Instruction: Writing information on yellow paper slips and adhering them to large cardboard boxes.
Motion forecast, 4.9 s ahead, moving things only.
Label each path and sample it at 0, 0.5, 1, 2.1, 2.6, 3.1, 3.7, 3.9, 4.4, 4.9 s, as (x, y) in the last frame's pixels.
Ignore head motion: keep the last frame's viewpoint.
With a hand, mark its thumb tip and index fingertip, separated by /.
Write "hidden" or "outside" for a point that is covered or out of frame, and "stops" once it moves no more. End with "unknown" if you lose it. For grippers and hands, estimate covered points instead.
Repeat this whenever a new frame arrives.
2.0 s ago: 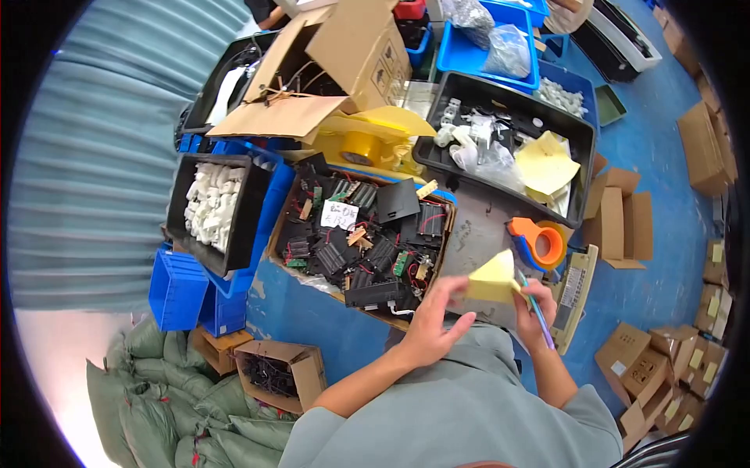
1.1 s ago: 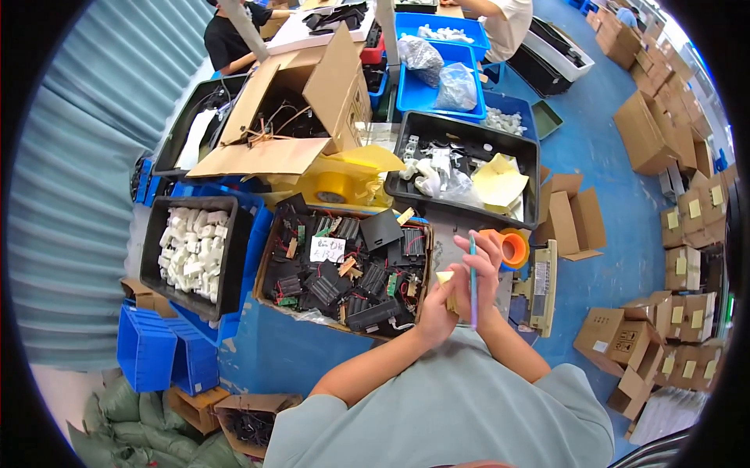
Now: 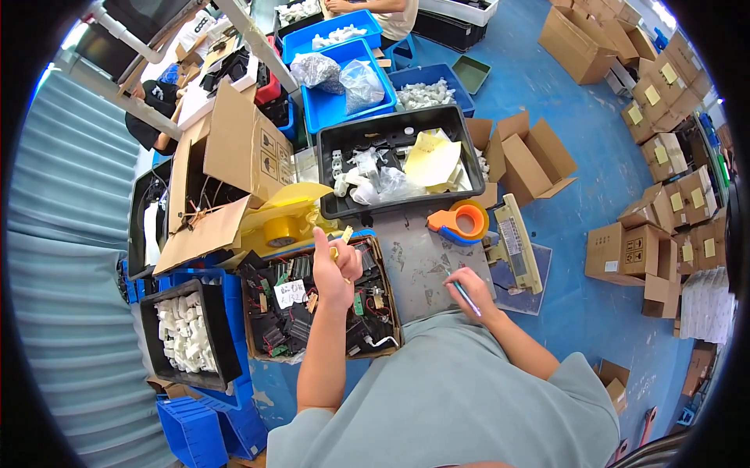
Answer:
small yellow paper scrap: (341, 242) hidden hidden (350, 169) hidden hidden hidden hidden hidden hidden
blue and purple pen: (465, 296) (454, 288) (444, 289) (443, 269) hidden hidden hidden hidden hidden hidden
large yellow paper sheet: hidden hidden hidden (324, 173) (319, 203) (339, 379) (330, 444) (323, 457) (309, 461) (257, 464)
left hand: (325, 232)/(336, 265) (360, 169)/(372, 170) (358, 138)/(358, 161) (304, 168)/(304, 172) (292, 226)/(287, 229) (317, 397)/(303, 390) (314, 452)/(310, 444) (314, 467)/(311, 461) outside outside
right hand: (450, 287)/(449, 284) (439, 284)/(438, 280) (433, 288)/(428, 274) (444, 269)/(425, 256) (449, 263)/(429, 255) (425, 256)/(414, 250) (374, 280)/(366, 278) (314, 360)/(307, 358) (308, 441)/(300, 439) (248, 439)/(244, 438)

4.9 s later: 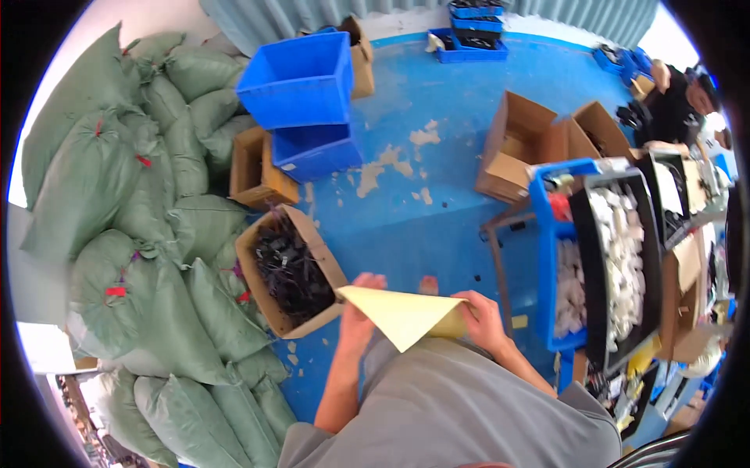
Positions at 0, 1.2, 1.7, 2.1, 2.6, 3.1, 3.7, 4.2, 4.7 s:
large yellow paper sheet: (404, 316) (358, 137) (374, 125) (365, 143) (335, 192) (324, 229) (330, 213) (374, 207) (384, 201)
bunch of black wired parts: (641, 74) (641, 74) (610, 121) (563, 117) (463, 93) (357, 38) (309, 65) (325, 76) (345, 77)
left hand: (381, 306)/(368, 278) (340, 140)/(340, 145) (360, 123)/(357, 130) (354, 144)/(350, 155) (330, 197)/(330, 207) (322, 235)/(324, 244) (330, 215)/(340, 223) (380, 204)/(389, 208) (392, 196)/(402, 200)
right hand: (458, 307)/(455, 297) (621, 97)/(618, 105) (628, 110)/(620, 118) (578, 98)/(574, 109) (489, 77)/(489, 81) (380, 5)/(371, 5) (307, 34)/(313, 38) (307, 71)/(310, 73) (337, 78)/(336, 80)

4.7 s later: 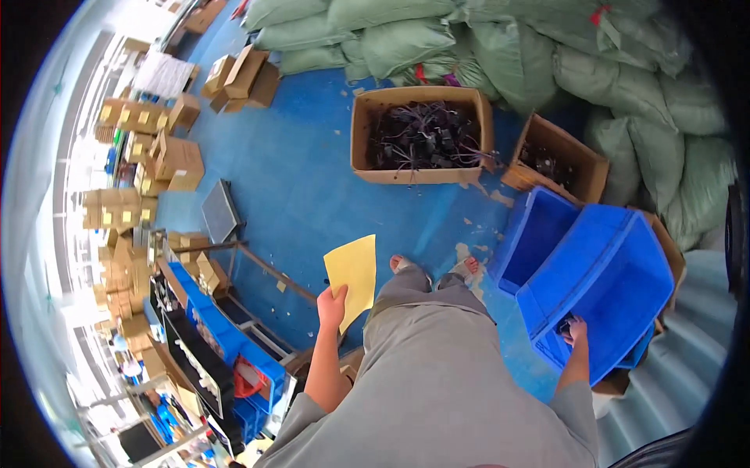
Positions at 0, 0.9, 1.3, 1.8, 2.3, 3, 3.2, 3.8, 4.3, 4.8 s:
large yellow paper sheet: (352, 277) (267, 270) (238, 273) (194, 235) (172, 224) (146, 247) (142, 250) (135, 258) (144, 276) (140, 283)
left hand: (344, 288)/(341, 292) (265, 288)/(273, 286) (232, 283)/(239, 280) (196, 256)/(195, 254) (172, 242)/(170, 243) (150, 262)/(146, 260) (144, 270)/(140, 266) (134, 278)/(135, 276) (143, 279)/(144, 292) (143, 283)/(142, 288)
right hand: (571, 319)/(572, 315) (316, 234)/(307, 221) (234, 250)/(232, 243) (195, 216)/(195, 215) (175, 208)/(173, 206) (145, 231)/(141, 231) (141, 237)/(137, 238) (138, 255)/(136, 260) (144, 266)/(144, 268) (140, 270)/(138, 277)

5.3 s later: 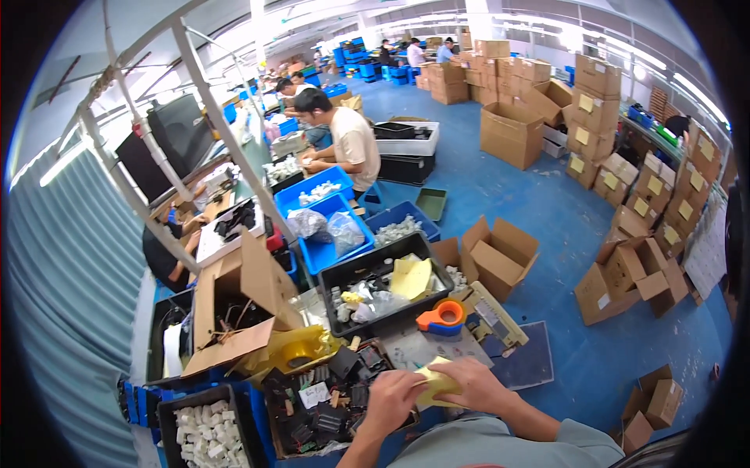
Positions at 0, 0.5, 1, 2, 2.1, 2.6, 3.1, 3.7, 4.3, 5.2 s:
large yellow paper sheet: (436, 384) (435, 381) (433, 392) (425, 391) (416, 390) (421, 386) (416, 385) (419, 390) (418, 392) (447, 405)
left hand: (420, 388)/(419, 377) (404, 380)/(400, 368) (397, 385)/(402, 387) (392, 391)/(398, 385) (384, 389)/(390, 386) (383, 381)/(388, 374) (376, 381)/(382, 375) (377, 381)/(382, 377) (376, 383)/(381, 377) (439, 384)/(443, 384)
right hand: (440, 389)/(436, 369) (455, 371)/(459, 357) (451, 362)/(450, 357) (453, 377)/(462, 354) (446, 383)/(446, 371) (446, 380)/(440, 371) (441, 380)/(439, 349) (445, 373)/(435, 366) (449, 371)/(441, 353) (451, 389)/(455, 395)

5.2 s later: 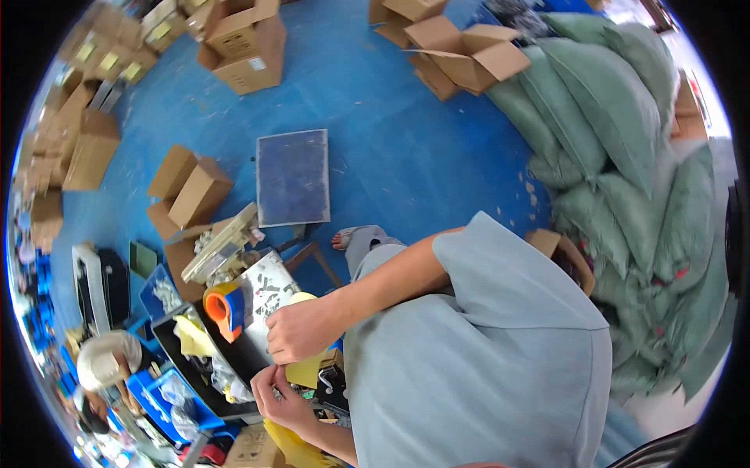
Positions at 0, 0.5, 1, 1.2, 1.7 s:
large yellow paper sheet: (305, 357) (310, 341) (329, 361) (330, 377) (302, 363)
left hand: (279, 372)/(278, 370) (287, 347)/(288, 347) (319, 361)/(314, 358) (319, 382)/(313, 379) (291, 369)/(290, 371)
right hand: (284, 356)/(291, 349) (322, 323)/(333, 317) (327, 350)/(328, 343) (316, 363)/(318, 352) (291, 353)/(291, 341)

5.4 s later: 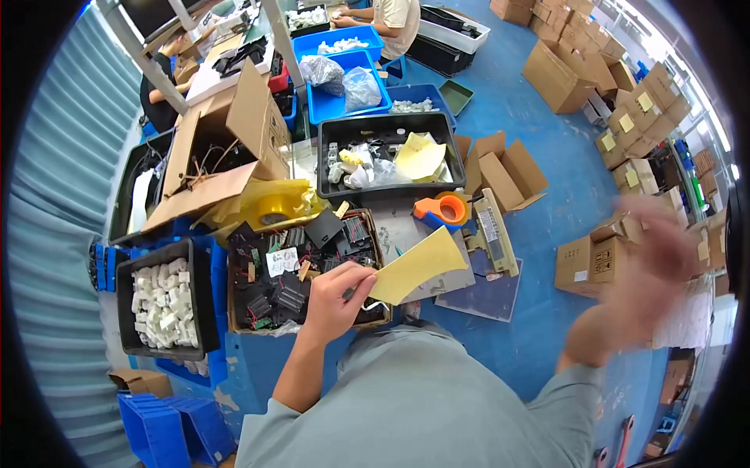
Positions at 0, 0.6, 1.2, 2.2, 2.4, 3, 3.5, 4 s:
large yellow paper sheet: (416, 267) (424, 308) (426, 321) (349, 320) (367, 316) (392, 297) (412, 303) (387, 321)
left hand: (370, 282)/(373, 275) (402, 307)/(403, 299) (408, 315)/(397, 316) (330, 359)/(330, 352) (336, 347)/(338, 337) (360, 308)/(361, 294) (390, 306)/(387, 304) (337, 317)/(334, 316)
right hand: (637, 256)/(639, 213) (446, 301)/(449, 295) (427, 316)/(423, 308) (397, 289)/(386, 283) (407, 278)/(399, 273) (432, 268)/(428, 261) (408, 306)/(404, 301) (422, 298)/(415, 294)

